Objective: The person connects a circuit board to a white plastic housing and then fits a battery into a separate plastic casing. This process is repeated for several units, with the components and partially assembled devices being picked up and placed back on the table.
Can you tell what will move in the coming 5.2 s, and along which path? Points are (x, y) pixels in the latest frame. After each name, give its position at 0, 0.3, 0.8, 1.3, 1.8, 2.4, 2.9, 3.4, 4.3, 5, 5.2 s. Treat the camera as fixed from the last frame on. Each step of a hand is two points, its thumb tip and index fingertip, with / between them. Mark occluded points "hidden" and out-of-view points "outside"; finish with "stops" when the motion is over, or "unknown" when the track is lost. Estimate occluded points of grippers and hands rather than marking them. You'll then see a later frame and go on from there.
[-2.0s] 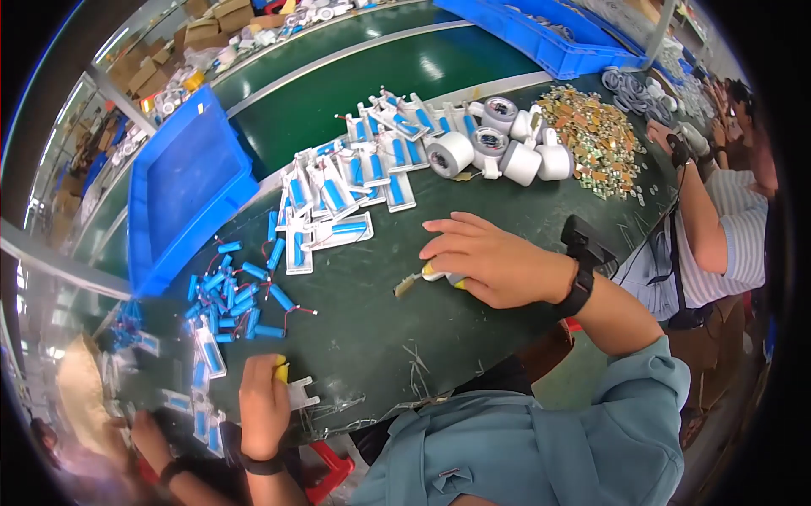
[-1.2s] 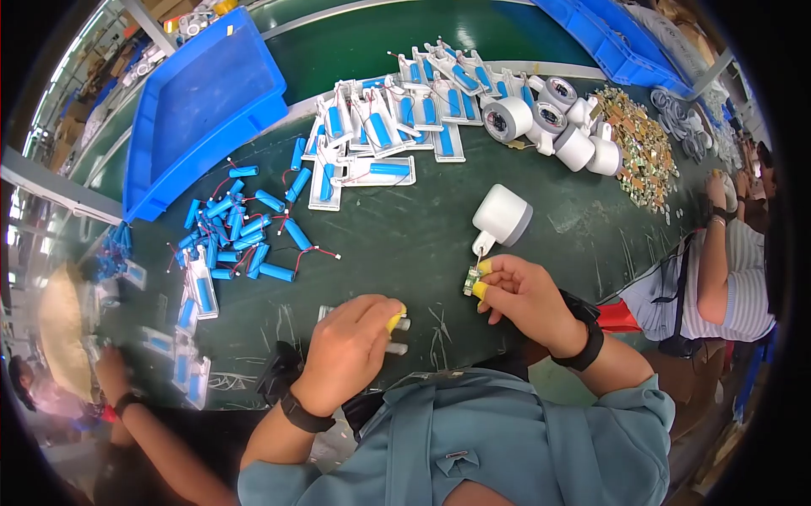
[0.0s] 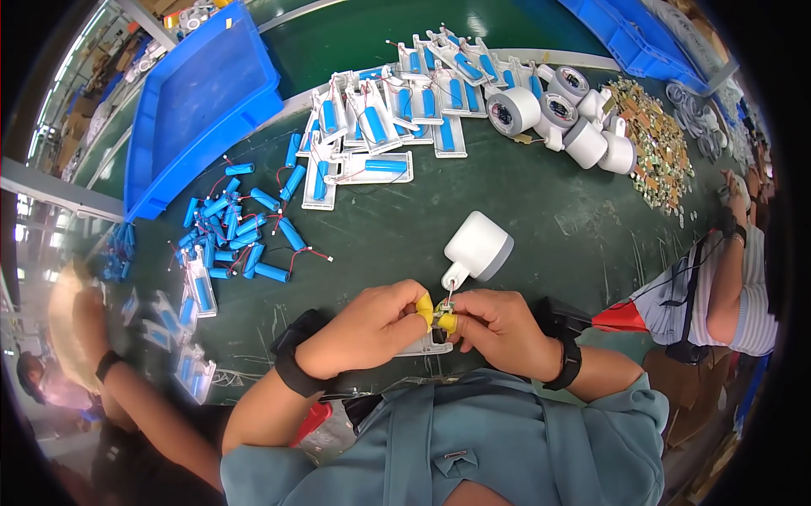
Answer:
white fan head housing with circuit board: (479, 247) (480, 245) (477, 248) (476, 247) (461, 254) (458, 247) (170, 251) (165, 250) (155, 247) stops
white fan head housing with circuit board: (513, 110) (513, 110) (513, 110) (513, 110) (513, 110) (513, 110) (513, 110) (516, 121) (483, 227) (475, 229) (476, 230)
white casing with blue battery: (412, 344) (413, 343) (418, 344) (412, 340) (407, 341) (390, 319) (118, 284) hidden hidden hidden hidden
white casing with blue battery: (199, 379) (199, 379) (199, 379) (199, 379) (199, 379) (199, 379) (199, 379) (199, 379) (342, 357) (366, 320) (388, 320)
white casing with blue battery: (186, 367) (186, 367) (186, 367) (186, 367) (186, 367) (186, 367) (186, 367) (186, 367) (327, 279) (331, 270) (331, 270)
left hand: (420, 319)/(423, 312) (421, 321)/(423, 313) (422, 325)/(426, 310) (417, 320)/(421, 302) (401, 325)/(414, 313) (378, 309)/(385, 278) (80, 257)/(94, 257) (130, 291)/(128, 289) (323, 337)/(318, 306) (360, 326)/(362, 310) (376, 321)/(392, 303)
right hand: (454, 320)/(441, 320) (458, 324)/(446, 315) (461, 324)/(450, 314) (455, 325)/(440, 318) (446, 323)/(427, 322) (445, 337)/(431, 326) (503, 105)/(500, 94) (487, 82)/(483, 76) (457, 304)/(446, 313) (452, 312)/(440, 317) (451, 313)/(443, 319)

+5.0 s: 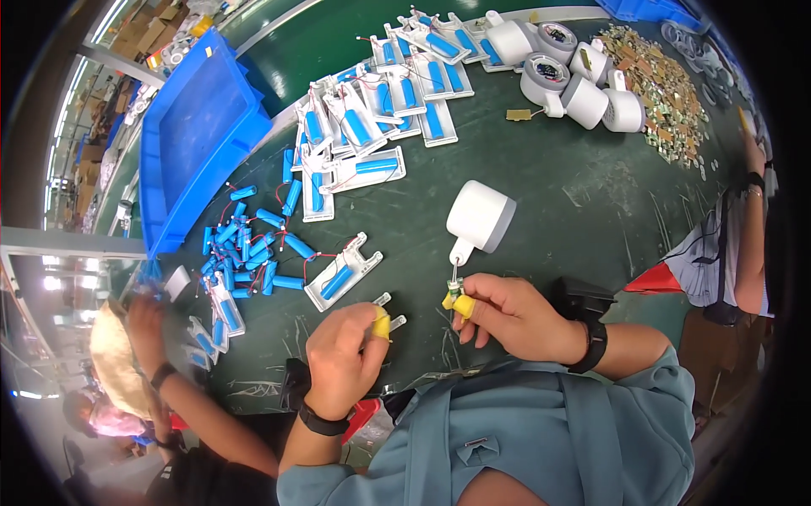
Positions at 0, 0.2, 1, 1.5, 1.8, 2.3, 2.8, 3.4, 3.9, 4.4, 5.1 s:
white fan head housing with circuit board: (480, 215) (481, 215) (479, 216) (478, 218) (475, 220) (470, 222) (463, 225) (455, 231) (447, 233) (445, 241) (296, 331)
white casing with blue battery: (378, 323) (397, 322) (408, 314) (421, 310) (425, 308) (425, 305) (424, 318) (412, 321) (414, 320) (399, 329) (246, 358)
left hand: (377, 328)/(375, 313) (391, 321)/(402, 303) (423, 308)/(423, 291) (427, 313)/(431, 302) (425, 316)/(435, 308) (423, 319)/(430, 297) (419, 322)/(430, 303) (410, 326)/(421, 305) (407, 329)/(417, 310) (392, 333)/(402, 313) (221, 326)/(232, 310)
right hand: (464, 305)/(454, 310) (464, 306)/(457, 312) (463, 303)/(449, 300) (464, 310)/(460, 316) (465, 312)/(461, 320) (465, 312)/(458, 313) (457, 318)/(461, 314) (452, 314)/(439, 323) (447, 315)/(430, 325) (445, 319)/(431, 328) (466, 313)/(456, 317)

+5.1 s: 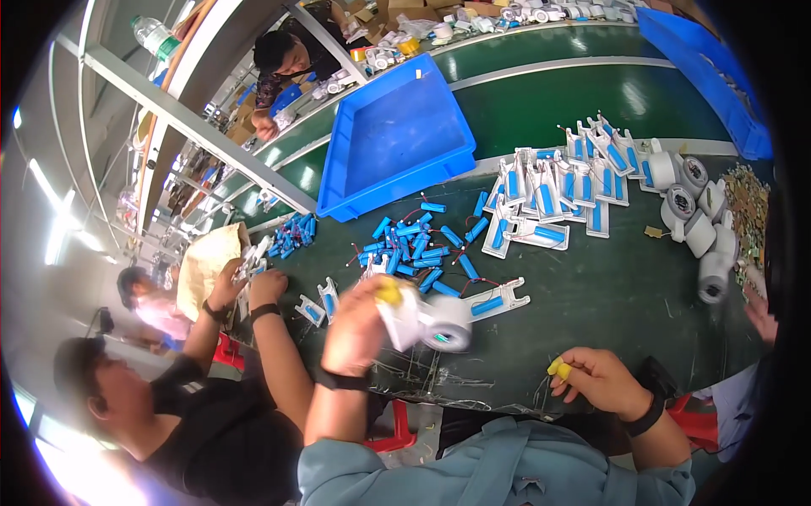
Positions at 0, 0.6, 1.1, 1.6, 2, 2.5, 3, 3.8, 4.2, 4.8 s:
white fan head housing with circuit board: (715, 276) (715, 276) (655, 271) (646, 279) (621, 300) (618, 305) stops
white casing with blue battery: (492, 302) (492, 302) (492, 302) (492, 302) (492, 302) (502, 305) (531, 348) (535, 345) (541, 347) (548, 353)
left hand: (387, 292)/(399, 286) (325, 249)/(324, 242) (469, 302)/(473, 276) (457, 274)/(462, 263) (409, 262)/(407, 241) (499, 296)/(508, 283) (538, 355)/(550, 337) (551, 363)/(560, 349) stops
right hand: (562, 370)/(553, 372) (557, 368)/(545, 368) (603, 286)/(604, 269) (626, 336)/(626, 321) (580, 353)/(573, 353) (579, 360)/(572, 352) (579, 361)/(572, 358) (578, 369)/(570, 362) (578, 367)/(573, 361) (577, 366)/(574, 356)

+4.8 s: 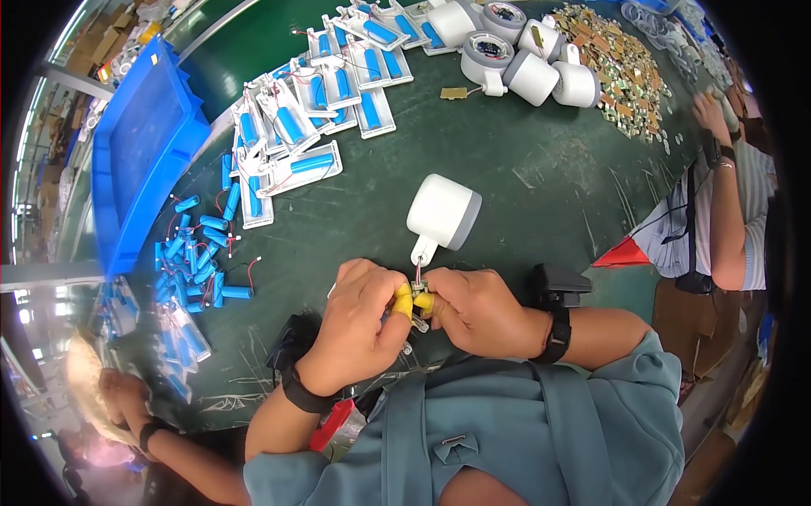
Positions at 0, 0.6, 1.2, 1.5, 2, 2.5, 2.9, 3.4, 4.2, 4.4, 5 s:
white fan head housing with circuit board: (444, 211) (445, 213) (445, 220) (430, 212) (422, 228) (400, 232) (400, 238) (291, 324) (131, 359) stops
white casing with blue battery: (384, 314) (382, 316) (390, 319) (377, 316) (364, 318) (351, 318) (333, 314) (258, 358) (152, 394) stops
left hand: (398, 310)/(403, 289) (396, 307)/(399, 287) (399, 312)/(405, 297) (388, 306)/(393, 289) (371, 320)/(386, 304) (361, 318)/(372, 304) (341, 315)/(353, 296) (225, 336)/(216, 313) (222, 342)/(217, 326) (188, 338)/(176, 330) (206, 339)/(197, 332)
right hand: (435, 296)/(424, 289) (436, 297)/(433, 301) (437, 298)/(434, 303) (421, 304)/(423, 296) (420, 313)/(407, 314) (409, 319)/(402, 317) (412, 320)/(403, 315) (429, 309)/(417, 308) (431, 309)/(418, 306) (430, 313)/(417, 307) (456, 268)/(450, 245)

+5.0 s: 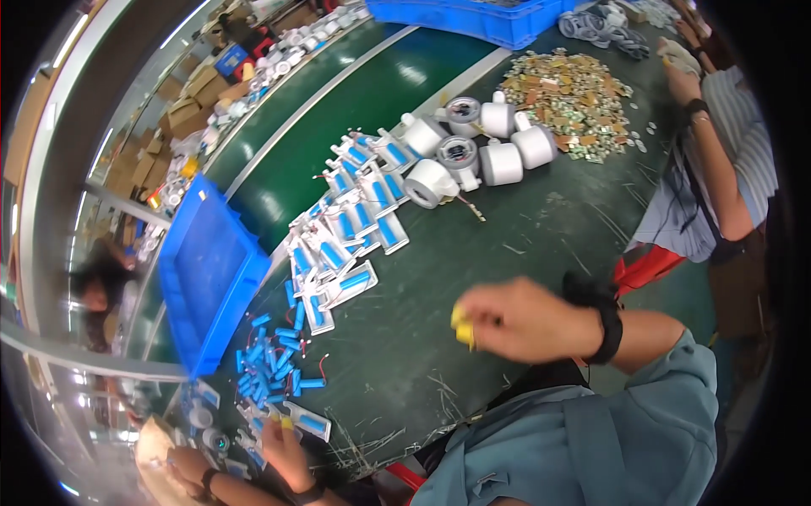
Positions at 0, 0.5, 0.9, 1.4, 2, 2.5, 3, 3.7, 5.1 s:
white fan head housing with circuit board: (430, 183) (438, 190) (424, 231) (440, 289) (440, 290) (437, 293) (443, 294) (444, 296) (445, 312)
white casing with blue battery: (309, 421) (309, 421) (309, 421) (362, 404) (425, 369) (431, 369) (440, 389) (421, 381) (417, 392)
left hand: (285, 422)/(276, 417) (318, 417)/(314, 408) (322, 423)/(313, 410) (352, 406)/(349, 393) (437, 383)/(432, 370) (443, 380)/(436, 366) (439, 381)/(441, 366) (430, 383)/(430, 369) (423, 393)/(427, 378)
right hand: (470, 333)/(463, 317) (470, 239)/(461, 227) (467, 277)/(459, 287) (464, 364)/(463, 364) (451, 366)/(449, 372) (459, 363)/(458, 369) (464, 361)/(454, 358) (465, 371)/(456, 372) (460, 383)/(454, 385)

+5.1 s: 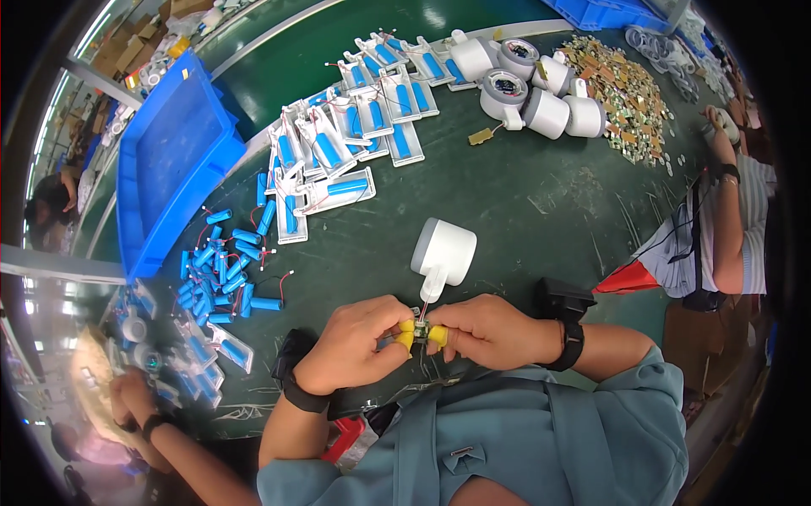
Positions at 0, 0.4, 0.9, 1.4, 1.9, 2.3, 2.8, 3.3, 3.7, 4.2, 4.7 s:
white fan head housing with circuit board: (444, 252) (433, 257) (410, 262) (418, 263) (405, 277) (408, 288) (411, 290) (240, 356) (146, 385) stops
white fan head housing with circuit board: hidden hidden hidden (599, 167) (599, 167) (599, 167) (599, 167) (599, 167) (599, 167) (599, 167) (512, 273)
white casing with blue battery: (393, 339) (390, 341) (352, 323) (326, 320) (359, 320) (356, 296) hidden hidden hidden hidden hidden
white casing with blue battery: hidden hidden hidden hidden hidden hidden hidden (199, 342) (197, 330) (307, 350) (328, 341)
left hand: (399, 341)/(409, 324) (392, 347)/(407, 328) (355, 333)/(364, 320) (383, 299)/(373, 266) (364, 289)/(367, 272) (378, 324)/(382, 321) (365, 337)/(366, 339) (123, 366)/(111, 357) (211, 347)/(197, 335) (306, 386)/(310, 366) (315, 369)/(323, 358)
right hand: (445, 338)/(437, 339) (435, 334)/(417, 337) (440, 344)/(428, 340) (440, 327)/(432, 322) (442, 325)/(430, 320) (444, 319)/(437, 317) (448, 325)/(437, 320) (458, 319)/(446, 315) (462, 319)/(448, 315) (523, 260)/(522, 237) (526, 288)/(506, 244)

